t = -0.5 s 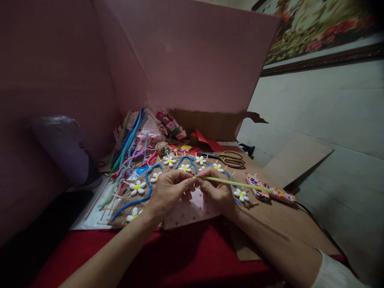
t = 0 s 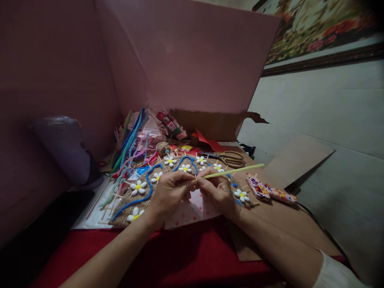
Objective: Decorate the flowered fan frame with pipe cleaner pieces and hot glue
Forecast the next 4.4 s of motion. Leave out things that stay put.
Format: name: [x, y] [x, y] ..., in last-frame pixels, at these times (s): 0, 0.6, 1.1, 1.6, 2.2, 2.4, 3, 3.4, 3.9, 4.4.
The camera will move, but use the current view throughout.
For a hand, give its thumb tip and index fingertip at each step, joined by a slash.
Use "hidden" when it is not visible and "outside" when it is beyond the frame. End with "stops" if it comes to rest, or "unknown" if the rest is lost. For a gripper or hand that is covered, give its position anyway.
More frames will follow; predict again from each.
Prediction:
light green pipe cleaner: [229, 172] [227, 169] [229, 172] [233, 176] [232, 196] [226, 204] [230, 177] [231, 180] [231, 181] [216, 225]
left hand: [197, 182]/[197, 183] [198, 184]/[197, 187] [198, 182]/[195, 187] [197, 181]/[198, 184] [194, 180]/[195, 184] [189, 181]/[192, 183] [198, 178]/[196, 185] stops
right hand: [199, 179]/[199, 182] [201, 177]/[202, 180] [201, 181]/[200, 185] [202, 177]/[202, 179] [198, 183]/[197, 184] [195, 186]/[191, 186] [199, 178]/[198, 180] [198, 180]/[197, 183] [201, 180]/[200, 185] [199, 175]/[199, 186]

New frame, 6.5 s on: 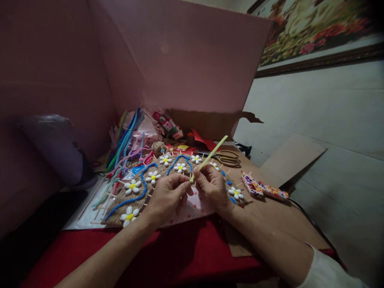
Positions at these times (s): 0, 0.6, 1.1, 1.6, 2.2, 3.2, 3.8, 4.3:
light green pipe cleaner: [208, 159] [209, 164] [216, 167] [217, 167] [219, 184] [215, 188] [213, 175] [215, 190]
left hand: [194, 180]/[192, 191] [195, 180]/[192, 191] [194, 180]/[190, 190] [191, 179]/[188, 191] [189, 182]/[189, 190] [188, 175]/[184, 182] [192, 181]/[188, 192] [190, 176]/[187, 183]
right hand: [195, 171]/[196, 174] [193, 175]/[196, 175] [192, 177]/[196, 178] [193, 177]/[195, 179] [193, 181]/[191, 184] [189, 185]/[187, 187] [192, 178]/[192, 182] [189, 183]/[188, 184]

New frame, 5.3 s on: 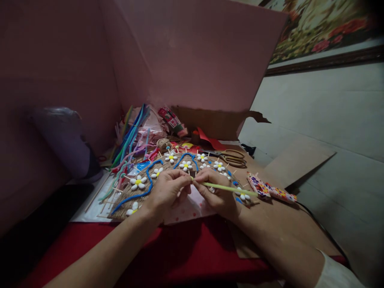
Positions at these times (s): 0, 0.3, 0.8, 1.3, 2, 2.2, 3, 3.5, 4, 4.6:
light green pipe cleaner: [222, 187] [223, 177] [220, 168] [218, 192] [217, 167] [217, 184] [219, 171] [194, 174] [192, 175] [195, 183]
left hand: [194, 177]/[191, 187] [198, 176]/[198, 183] [198, 182]/[193, 190] [196, 173]/[193, 180] [199, 178]/[194, 187] [196, 174]/[192, 180] [197, 178]/[194, 185] [195, 173]/[191, 178] [194, 173]/[188, 180] [197, 184]/[193, 188]
right hand: [196, 184]/[196, 186] [200, 176]/[200, 178] [198, 179]/[199, 182] [196, 184]/[196, 187] [199, 177]/[200, 179] [197, 182]/[198, 184] [198, 176]/[200, 180] [203, 175]/[197, 174] [200, 179]/[194, 179] [196, 180]/[199, 183]

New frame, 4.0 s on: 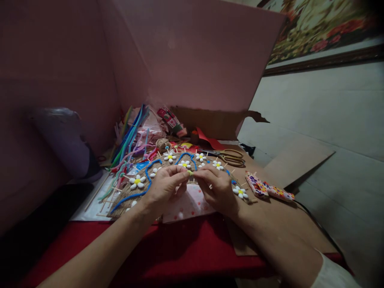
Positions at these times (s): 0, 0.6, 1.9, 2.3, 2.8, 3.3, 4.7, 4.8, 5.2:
light green pipe cleaner: [190, 174] [193, 182] [191, 185] [192, 178] [191, 179] [192, 177] [191, 180] stops
left hand: [192, 172]/[187, 179] [195, 183]/[191, 187] [193, 187]/[192, 190] [194, 177]/[191, 181] [192, 181]/[192, 181] [195, 175]/[192, 179] [189, 181]/[190, 184] [189, 180]/[190, 184] [187, 178]/[189, 181]
right hand: [198, 178]/[192, 178] [194, 179]/[197, 182] [193, 182]/[196, 184] [193, 183]/[190, 187] [194, 183]/[190, 187] [194, 181]/[192, 185] stops

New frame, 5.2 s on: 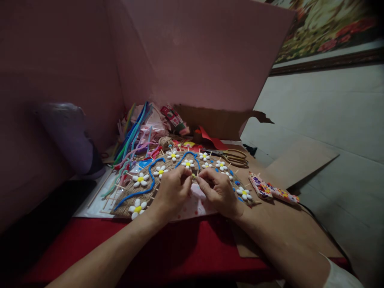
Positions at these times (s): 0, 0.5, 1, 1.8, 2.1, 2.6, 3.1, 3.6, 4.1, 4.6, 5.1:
left hand: [191, 177]/[194, 180] [196, 175]/[196, 178] [196, 181]/[192, 183] [198, 174]/[194, 177] [198, 182]/[192, 185] [199, 179]/[192, 181] [195, 177]/[191, 187] [196, 178]/[195, 181] [191, 175]/[190, 180] [194, 187]/[196, 189] [200, 174]/[195, 178]
right hand: [198, 179]/[199, 184] [199, 180]/[196, 182] [198, 182]/[197, 187] [201, 182]/[197, 183] [200, 180]/[197, 183] [201, 187]/[194, 188] [198, 181]/[195, 183] [198, 179]/[194, 177] [197, 182]/[194, 185] [198, 179]/[199, 182] [199, 178]/[195, 181]

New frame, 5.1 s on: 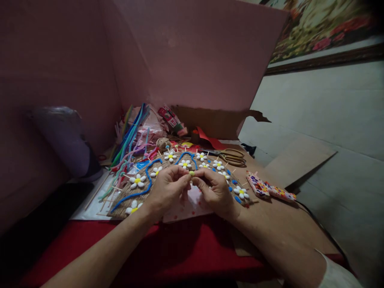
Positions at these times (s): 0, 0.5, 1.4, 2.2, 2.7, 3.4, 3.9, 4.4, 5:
light green pipe cleaner: [191, 174] [190, 179] [190, 182] [187, 173] [188, 179] [192, 176] [191, 175] [194, 177] [191, 173]
left hand: [195, 174]/[190, 179] [191, 180]/[188, 190] [186, 183]/[185, 191] [189, 176]/[186, 179] [183, 180]/[186, 186] [191, 181]/[194, 185] [194, 177]/[194, 180] [196, 180]/[193, 186] [191, 175]/[189, 180]
right hand: [194, 178]/[191, 182] [198, 182]/[194, 187] [194, 184]/[192, 189] [195, 177]/[194, 181] [193, 184]/[190, 188] [195, 175]/[196, 179] [195, 174]/[195, 179] [196, 173]/[199, 175] [194, 182]/[188, 182]

